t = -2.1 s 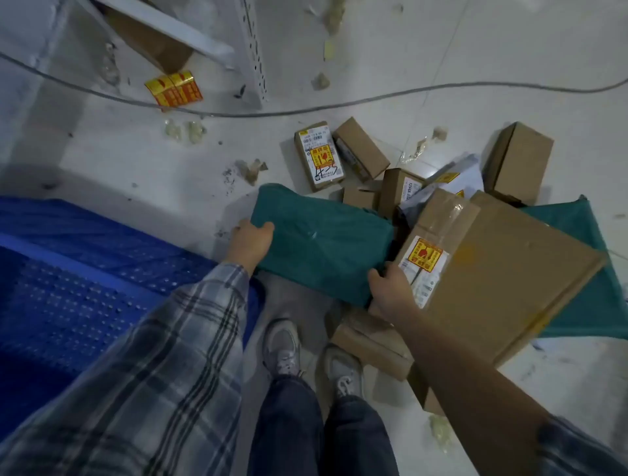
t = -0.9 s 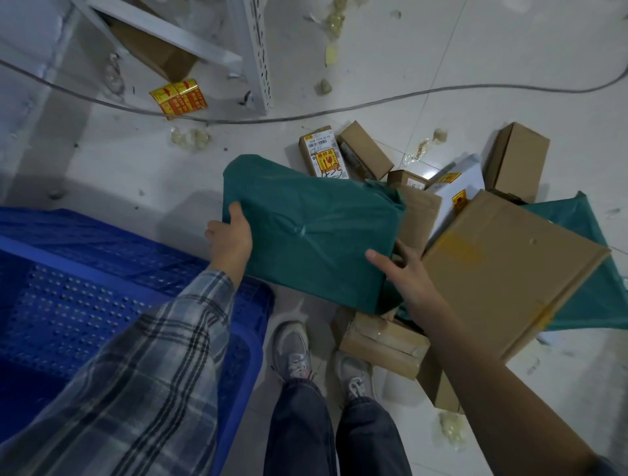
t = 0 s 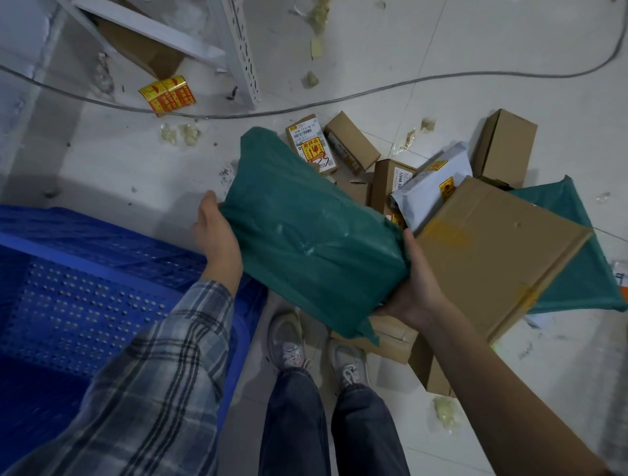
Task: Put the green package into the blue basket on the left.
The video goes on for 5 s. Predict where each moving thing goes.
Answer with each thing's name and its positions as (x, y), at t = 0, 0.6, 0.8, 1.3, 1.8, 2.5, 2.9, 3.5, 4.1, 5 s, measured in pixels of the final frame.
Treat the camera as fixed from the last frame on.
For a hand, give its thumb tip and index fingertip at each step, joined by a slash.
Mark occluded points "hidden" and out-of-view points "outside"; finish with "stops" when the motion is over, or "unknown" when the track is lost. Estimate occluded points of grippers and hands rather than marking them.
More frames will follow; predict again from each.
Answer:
thick green package with scribbled label: (312, 234) (314, 192) (316, 193) (332, 210) (330, 237) (353, 234) (351, 225) (342, 273) outside outside
left hand: (212, 189)/(235, 200) (221, 173)/(228, 179) (239, 176)/(247, 189) (324, 149)/(303, 203) (299, 213)/(284, 251) (338, 233)/(335, 256) (338, 264)/(340, 250) (319, 403)/(320, 368) outside outside
right hand: (401, 230)/(370, 243) (399, 258)/(389, 261) (396, 257)/(384, 265) (391, 299)/(396, 249) (395, 315)/(386, 269) (404, 321)/(394, 284) (408, 311)/(408, 268) (392, 265)/(398, 216) outside outside

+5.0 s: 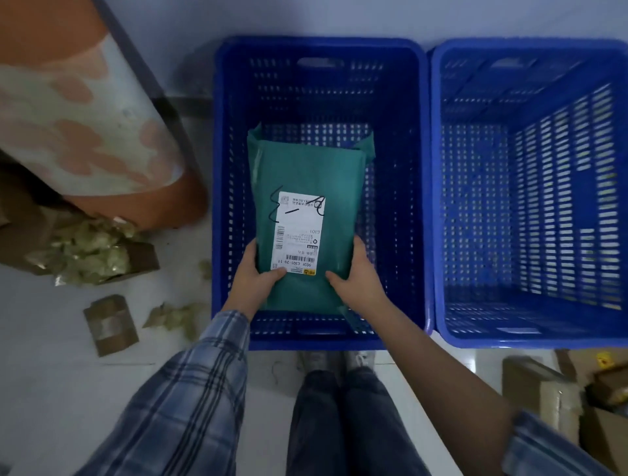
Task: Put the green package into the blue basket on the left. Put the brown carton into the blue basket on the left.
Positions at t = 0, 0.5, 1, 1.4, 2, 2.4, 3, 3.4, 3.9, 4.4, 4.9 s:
thick green package with scribbled label: (306, 226) (292, 245) (287, 252) stops
left hand: (286, 268)/(267, 237) (272, 274)/(262, 255) (271, 289)/(251, 271) (307, 307)/(307, 318) (472, 328)/(486, 338) (538, 439)/(547, 454) (602, 424)/(594, 427) outside outside outside outside
right hand: (326, 270)/(348, 229) (307, 281)/(318, 251) (297, 288)/(301, 269) (355, 301)/(345, 298) (518, 447)/(512, 448) outside outside outside outside outside outside

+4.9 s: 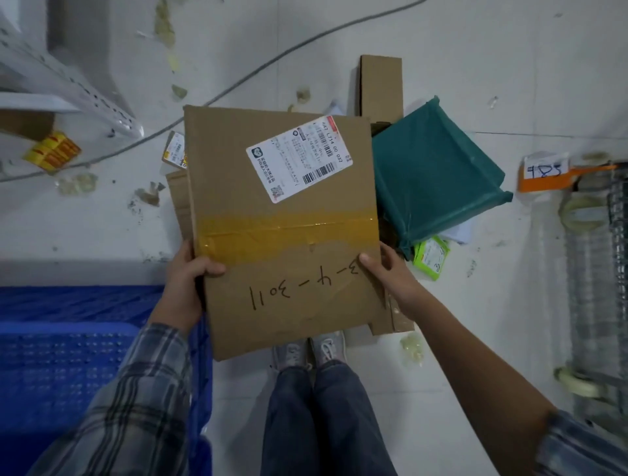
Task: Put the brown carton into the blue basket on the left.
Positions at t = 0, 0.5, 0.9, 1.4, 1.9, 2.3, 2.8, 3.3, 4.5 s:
large flat brown carton with yellow tape: (286, 231) (272, 220) (127, 303) outside outside outside outside outside outside
left hand: (225, 268)/(224, 229) (190, 326)/(191, 303) (73, 458)/(112, 409) outside outside outside outside outside outside
right hand: (353, 250)/(368, 244) (335, 269)/(333, 258) (168, 384)/(215, 330) outside outside outside outside outside outside

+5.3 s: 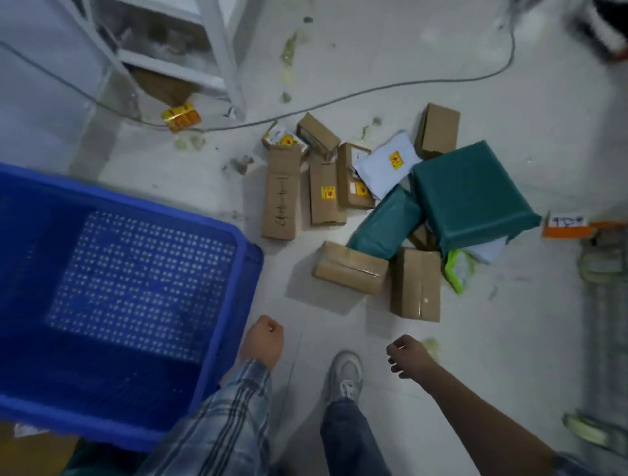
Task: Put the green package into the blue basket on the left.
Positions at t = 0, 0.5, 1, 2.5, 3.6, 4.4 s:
wide flat green package: (473, 196) (473, 196) (473, 196) (386, 204) (364, 191) (119, 372)
left hand: (275, 324)/(276, 330) (325, 282)/(328, 288) (355, 243)/(357, 251) (449, 177)/(431, 129) (327, 170)/(306, 183) outside
right hand: (389, 349)/(393, 353) (414, 315)/(418, 317) (458, 240)/(467, 255) (433, 189)/(432, 202) (500, 161)/(444, 174) (79, 457)/(140, 364)

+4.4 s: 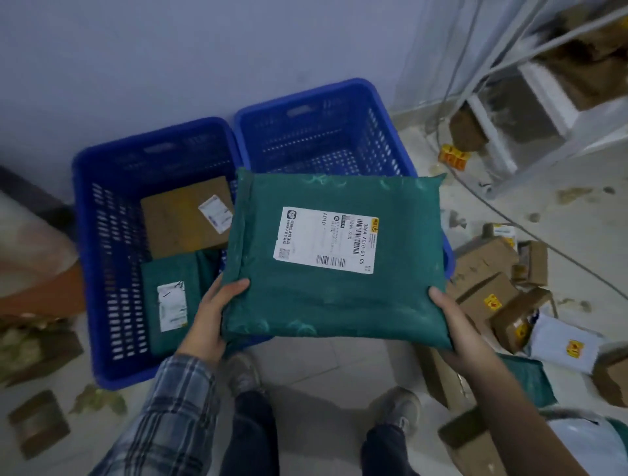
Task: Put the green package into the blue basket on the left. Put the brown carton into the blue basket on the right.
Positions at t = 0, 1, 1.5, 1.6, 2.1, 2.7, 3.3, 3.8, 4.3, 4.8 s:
wide flat green package: (337, 257) (180, 196) (181, 216) (181, 216) (176, 208) stops
left hand: (253, 287)/(253, 265) (131, 217)/(112, 203) (176, 249)/(174, 227) (169, 252)/(172, 227) (146, 248)/(144, 217) (193, 307)/(194, 310) (307, 295)/(313, 293) (387, 385)/(388, 389) (439, 343)/(428, 340) (468, 330)/(440, 328)
right hand: (430, 302)/(402, 278) (191, 198)/(211, 186) (203, 235)/(196, 210) (207, 251)/(188, 228) (197, 232)/(188, 221) (267, 290)/(259, 289) (378, 428)/(376, 432) outside (480, 431)/(474, 430) (487, 394)/(468, 401)

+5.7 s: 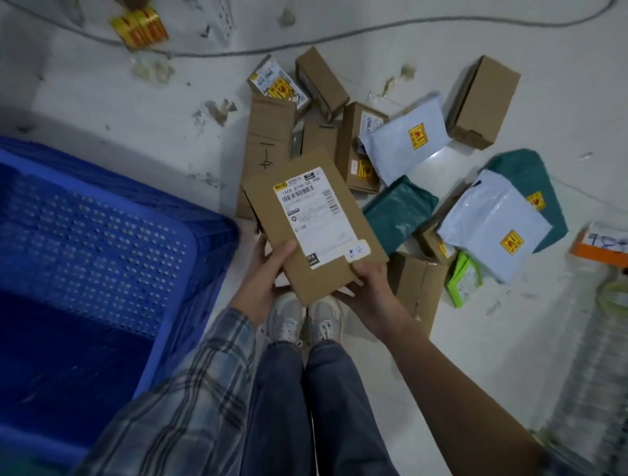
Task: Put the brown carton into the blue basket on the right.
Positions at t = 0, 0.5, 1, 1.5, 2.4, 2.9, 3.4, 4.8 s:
small brown carton with clear tape: (314, 226) (215, 239) (61, 306) (121, 324) (118, 335) (119, 330) (119, 330) hidden
small brown carton with taped seam: (417, 290) (417, 290) (417, 290) (417, 290) (417, 290) (417, 290) (417, 290) (401, 286)
left hand: (294, 240)/(278, 225) (195, 282)/(172, 243) (26, 347)/(28, 325) (110, 352)/(103, 342) (130, 349)/(140, 342) (110, 358)/(113, 369) (279, 334)/(280, 340) (432, 303)/(378, 273)
right hand: (351, 265)/(351, 252) (240, 266)/(254, 226) (59, 321)/(84, 284) (118, 331)/(134, 309) (146, 336)/(165, 316) (229, 325)/(213, 336) (426, 408)/(422, 413) (438, 310)/(419, 306)

